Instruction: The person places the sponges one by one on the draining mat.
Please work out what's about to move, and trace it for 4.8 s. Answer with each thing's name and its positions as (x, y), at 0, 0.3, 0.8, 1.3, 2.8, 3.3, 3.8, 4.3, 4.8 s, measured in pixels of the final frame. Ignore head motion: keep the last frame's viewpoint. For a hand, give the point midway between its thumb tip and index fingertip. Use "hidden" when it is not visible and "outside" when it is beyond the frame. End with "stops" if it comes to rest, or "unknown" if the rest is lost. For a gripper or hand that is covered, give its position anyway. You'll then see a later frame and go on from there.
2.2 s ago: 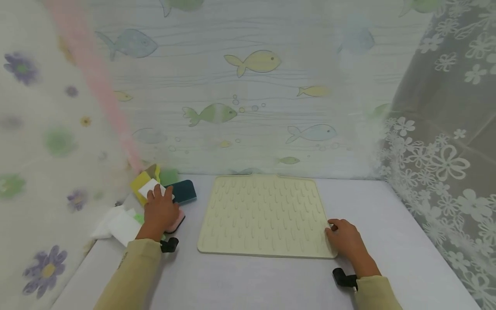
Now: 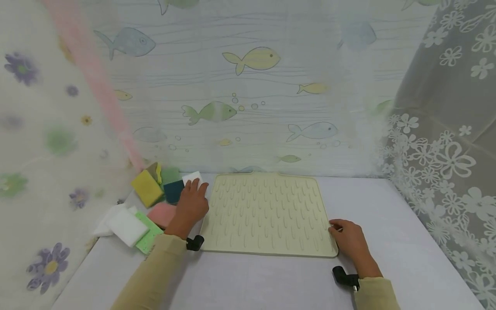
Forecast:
small white sponge: (191, 180) (201, 180) (218, 181) (233, 180) (278, 181) (288, 183) (297, 185) (302, 188) (307, 189)
left hand: (202, 190) (211, 191) (227, 193) (242, 193) (285, 194) (295, 196) (304, 198) (310, 200) (315, 202)

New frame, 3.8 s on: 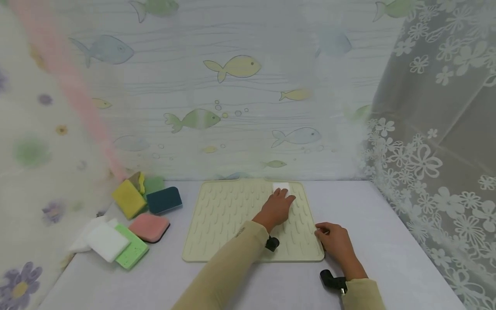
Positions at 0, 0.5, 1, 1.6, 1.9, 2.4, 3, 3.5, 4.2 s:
small white sponge: (281, 189) (287, 191) (291, 192) (291, 193) (292, 193) (294, 198) stops
left hand: (289, 201) (294, 203) (299, 205) (300, 205) (297, 204) (291, 204) (275, 205) (261, 204) (232, 200)

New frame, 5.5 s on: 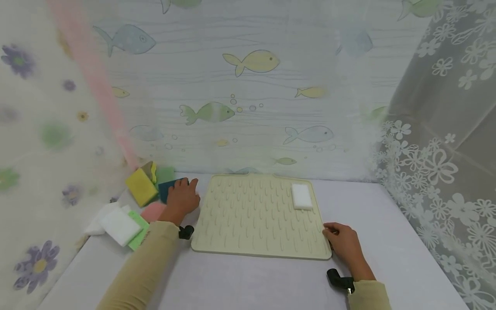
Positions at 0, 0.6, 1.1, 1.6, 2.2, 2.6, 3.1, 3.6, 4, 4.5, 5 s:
dark teal and blue sponge: (171, 189) (171, 189) (182, 189) (185, 187) (192, 184) (198, 186) (206, 190) (217, 197) (228, 202) (243, 207) (258, 211)
left hand: (195, 187) (184, 186) (179, 189) (181, 187) (188, 185) (194, 187) (202, 190) (214, 195) (225, 199) (241, 204) (257, 207)

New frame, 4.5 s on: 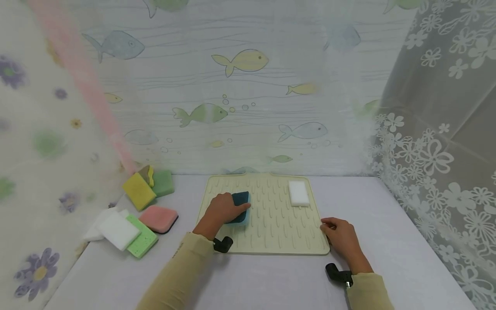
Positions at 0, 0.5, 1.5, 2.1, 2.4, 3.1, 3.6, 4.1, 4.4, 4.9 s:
dark teal and blue sponge: (239, 208) (255, 211) (281, 215) (290, 219) (297, 219) (304, 221) stops
left hand: (238, 204) (254, 207) (280, 211) (289, 212) (296, 212) (304, 216) (300, 214) (298, 214) (288, 214) (263, 211)

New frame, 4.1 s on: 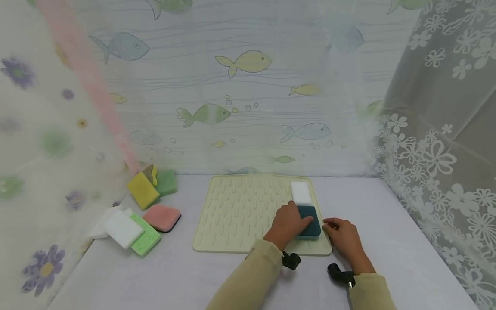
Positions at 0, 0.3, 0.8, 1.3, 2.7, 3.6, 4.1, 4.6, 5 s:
pink sponge with dark backing: (162, 218) (162, 218) (162, 218) (162, 218) (162, 218) (156, 211) (165, 206) (178, 200) (189, 196)
left hand: (300, 214) (291, 214) (265, 211) (236, 204) (176, 208) (178, 212) (182, 211) (193, 207) (202, 205)

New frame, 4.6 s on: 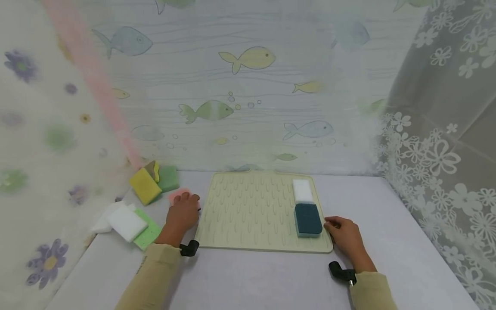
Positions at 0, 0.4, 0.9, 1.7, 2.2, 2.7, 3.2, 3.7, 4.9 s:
pink sponge with dark backing: (181, 197) (192, 194) (205, 191) (230, 190) (244, 189) (254, 189) (267, 187) (274, 185) (280, 185)
left hand: (195, 204) (204, 202) (217, 201) (238, 200) (252, 199) (262, 200) (274, 196) (281, 194) (288, 195)

